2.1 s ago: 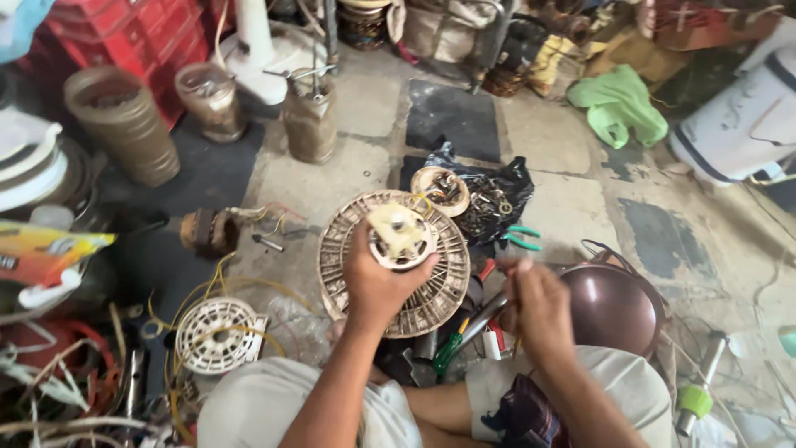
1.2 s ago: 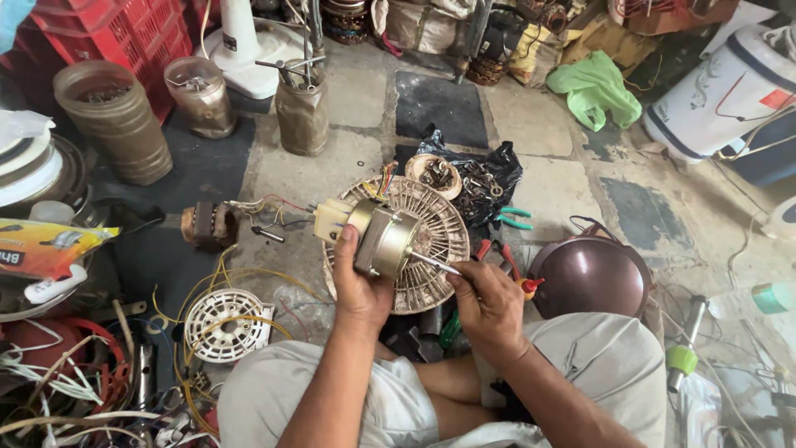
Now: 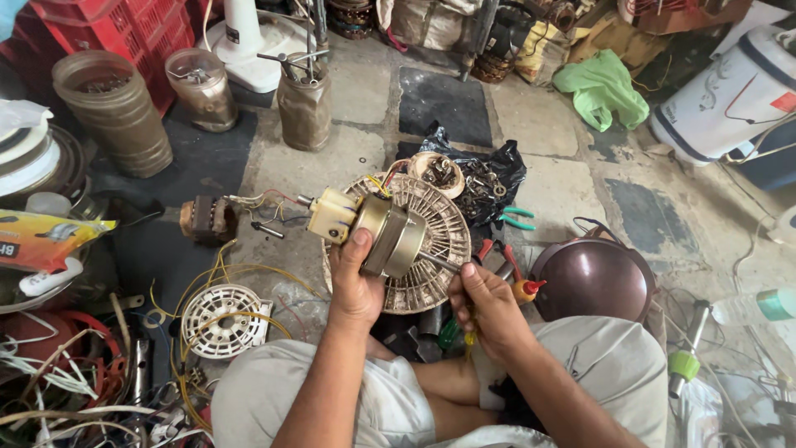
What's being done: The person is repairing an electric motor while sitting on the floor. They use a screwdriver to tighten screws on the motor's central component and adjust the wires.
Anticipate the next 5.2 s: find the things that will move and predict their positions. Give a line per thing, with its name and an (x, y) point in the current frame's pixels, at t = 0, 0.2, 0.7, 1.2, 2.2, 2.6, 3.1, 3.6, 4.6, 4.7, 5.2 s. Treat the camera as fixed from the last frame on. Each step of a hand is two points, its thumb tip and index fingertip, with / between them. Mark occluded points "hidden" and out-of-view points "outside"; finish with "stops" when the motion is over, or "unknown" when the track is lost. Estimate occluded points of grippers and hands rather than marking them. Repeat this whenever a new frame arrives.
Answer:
metal fan motor with cream gearbox: (383, 235) (377, 235) (393, 207) (405, 222) (405, 223) (406, 224) (378, 206) (378, 232) (399, 242) stops
yellow-handled screwdriver: (469, 336) (481, 336) (508, 336) (471, 221) (438, 207) (437, 206) (526, 236) (469, 329) (451, 348) (451, 354) (450, 347)
left hand: (363, 236)/(368, 210) (351, 232)/(368, 210) (431, 224)/(385, 185) (430, 242)/(395, 202) (429, 245)/(392, 201) (431, 247)/(390, 201) (413, 222)/(365, 188) (363, 233)/(362, 204) (410, 270)/(393, 218) (423, 281)/(406, 229) (414, 268)/(390, 222)
right hand: (471, 268)/(457, 291) (464, 273)/(462, 266) (510, 318)/(501, 310) (481, 228)/(487, 209) (434, 210)/(430, 168) (432, 214)/(432, 185) (521, 205)/(516, 194) (470, 265)/(451, 292) (467, 269)/(468, 298) (468, 266)/(465, 305) (468, 270)/(461, 298)

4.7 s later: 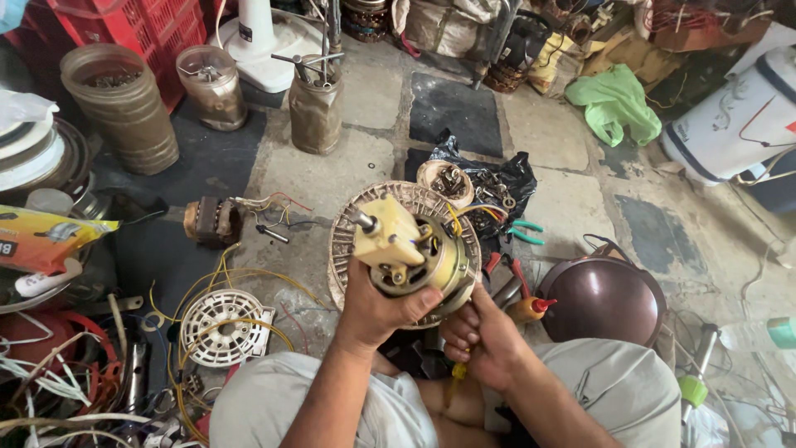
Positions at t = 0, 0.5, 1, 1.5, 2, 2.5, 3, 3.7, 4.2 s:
metal fan motor with cream gearbox: (413, 255) (409, 254) (413, 255) (436, 262) (440, 271) (440, 271) (442, 271) (445, 271) (416, 257)
yellow-handled screwdriver: (459, 368) (458, 361) (458, 361) (568, 243) (520, 247) (517, 246) (500, 251) (508, 267) hidden
left hand: (437, 296)/(419, 240) (429, 283)/(404, 231) (432, 283)/(412, 237) (471, 284)/(411, 223) (477, 299)/(418, 231) (477, 297)/(419, 228) (478, 299)/(420, 231) (477, 293)/(428, 231) (414, 266)/(402, 227)
right hand: (479, 278)/(475, 319) (479, 282)/(471, 311) (476, 281)/(470, 315) (614, 207)/(607, 202) (537, 262)/(563, 234) (529, 260)/(550, 228) (482, 273)/(485, 227) (477, 262)/(503, 236) (494, 297)/(470, 318)

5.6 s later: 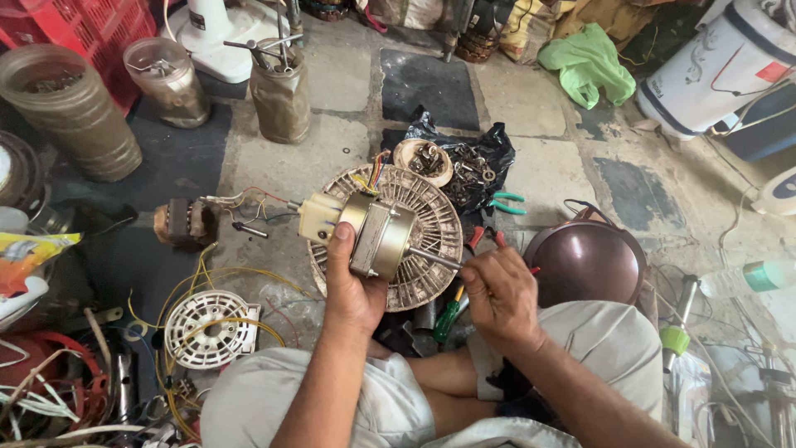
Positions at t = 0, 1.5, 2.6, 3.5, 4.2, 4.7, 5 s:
metal fan motor with cream gearbox: (369, 235) (368, 209) (424, 239) (374, 229) (366, 233) (376, 233) (379, 236)
yellow-handled screwdriver: hidden (518, 280) (449, 223) (537, 294) (503, 322) (480, 341) (466, 352)
left hand: (341, 230)/(362, 210) (410, 227)/(363, 189) (449, 259)/(402, 204) (372, 230)/(361, 203) (335, 225)/(360, 207) (354, 237)/(367, 208) (369, 245)/(370, 205)
right hand: (468, 264)/(471, 270) (531, 250)/(528, 226) (456, 218)/(475, 198) (520, 228)/(515, 230) (459, 264)/(452, 277) (465, 260)/(459, 274) (456, 257)/(464, 296)

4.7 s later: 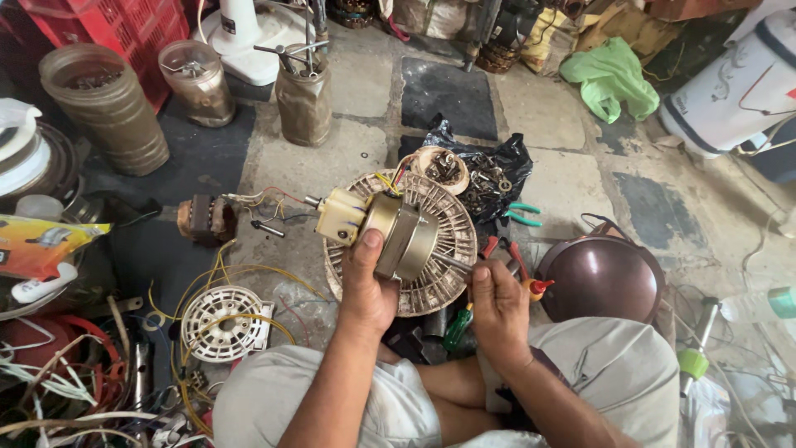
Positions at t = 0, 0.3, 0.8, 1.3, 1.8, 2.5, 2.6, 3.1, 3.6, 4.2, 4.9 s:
metal fan motor with cream gearbox: (391, 236) (393, 240) (396, 234) (400, 233) (397, 231) (396, 236) (400, 235) (404, 233) (396, 230) (419, 254) (379, 250)
yellow-handled screwdriver: (489, 350) (475, 360) (470, 329) (465, 357) (463, 340) (469, 337) (470, 337) (472, 339) hidden hidden hidden
left hand: (370, 239)/(383, 211) (384, 247)/(386, 209) (396, 244)/(385, 210) (404, 238)/(377, 199) (396, 233)/(377, 201) (336, 230)/(372, 201) (357, 232)/(374, 201) (405, 237)/(381, 205) (425, 249)/(388, 203) (441, 245)/(426, 236) (344, 229)/(360, 219)
right hand: (479, 267)/(472, 281) (469, 265)/(476, 304) (475, 261)/(460, 279) (471, 273)/(454, 302) (463, 281)/(462, 275) (473, 276)/(464, 284) (473, 276)/(470, 271) (479, 277)/(469, 284) (489, 261)/(474, 268) (416, 320)/(442, 234) (472, 285)/(470, 269)

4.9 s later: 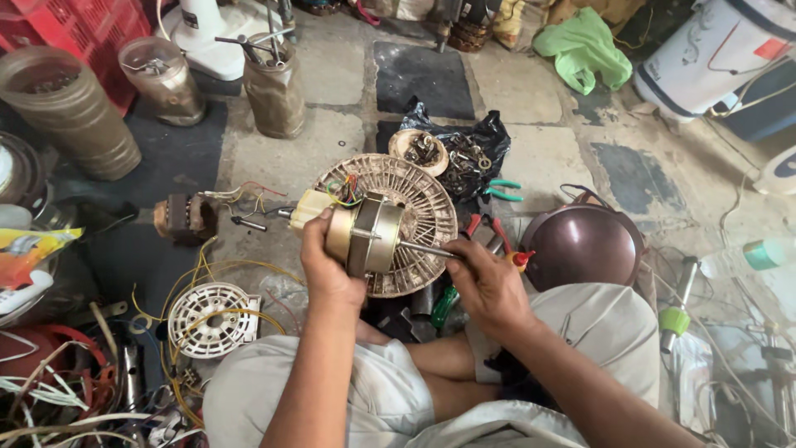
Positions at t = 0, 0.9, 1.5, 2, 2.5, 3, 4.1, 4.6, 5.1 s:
metal fan motor with cream gearbox: (358, 234) (348, 220) (382, 199) (385, 201) (384, 202) (386, 199) (385, 201) (389, 200) (365, 184)
yellow-handled screwdriver: hidden (504, 302) (493, 335) (430, 176) (424, 177) (428, 167) hidden hidden (515, 224)
left hand: (321, 217)/(337, 206) (345, 204)/(320, 191) (406, 213)/(385, 173) (399, 241)/(361, 175) (399, 242)/(360, 176) (398, 242)/(361, 175) (397, 242)/(359, 177) (412, 229)/(362, 178) (403, 200)/(356, 172)
right hand: (452, 260)/(449, 245) (500, 260)/(491, 263) (491, 312)/(485, 299) (430, 168)/(441, 148) (423, 171)/(431, 152) (424, 167)/(427, 155) (407, 172)/(410, 158) (416, 182)/(416, 173) (505, 176)/(493, 166)

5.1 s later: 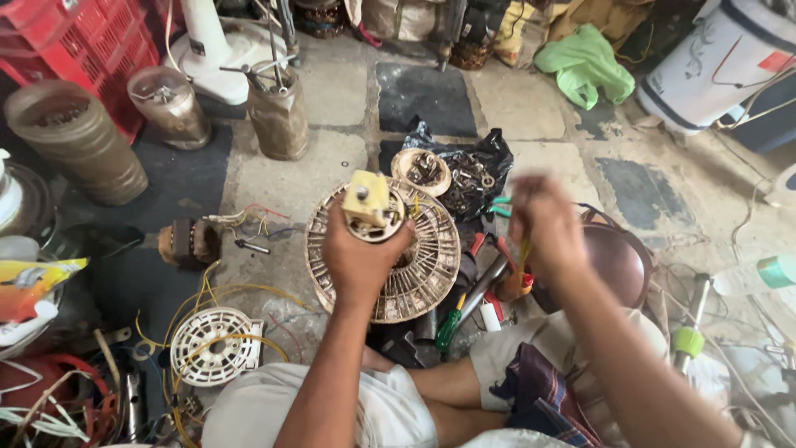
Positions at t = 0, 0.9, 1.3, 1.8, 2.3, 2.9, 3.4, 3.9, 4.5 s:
metal fan motor with cream gearbox: (372, 209) (375, 222) (378, 224) (376, 224) (390, 207) (402, 212) (403, 213) (405, 219) (402, 221)
yellow-handled screwdriver: (525, 249) hidden hidden (475, 325) (479, 261) (439, 216) (443, 219) (442, 218) (425, 226)
left hand: (411, 225)/(363, 197) (345, 212)/(364, 195) (346, 213)/(365, 197) (353, 214)/(359, 195) (425, 230)/(362, 187) (430, 233)/(368, 188) (431, 236)/(372, 190) stops
right hand: (514, 200)/(502, 190) (463, 255)/(462, 257) (460, 249)/(466, 243) (472, 244)/(458, 280) (503, 249)/(497, 231) (452, 216)/(461, 184) (454, 220)/(451, 192) (452, 229)/(444, 209) (446, 229)/(420, 210)

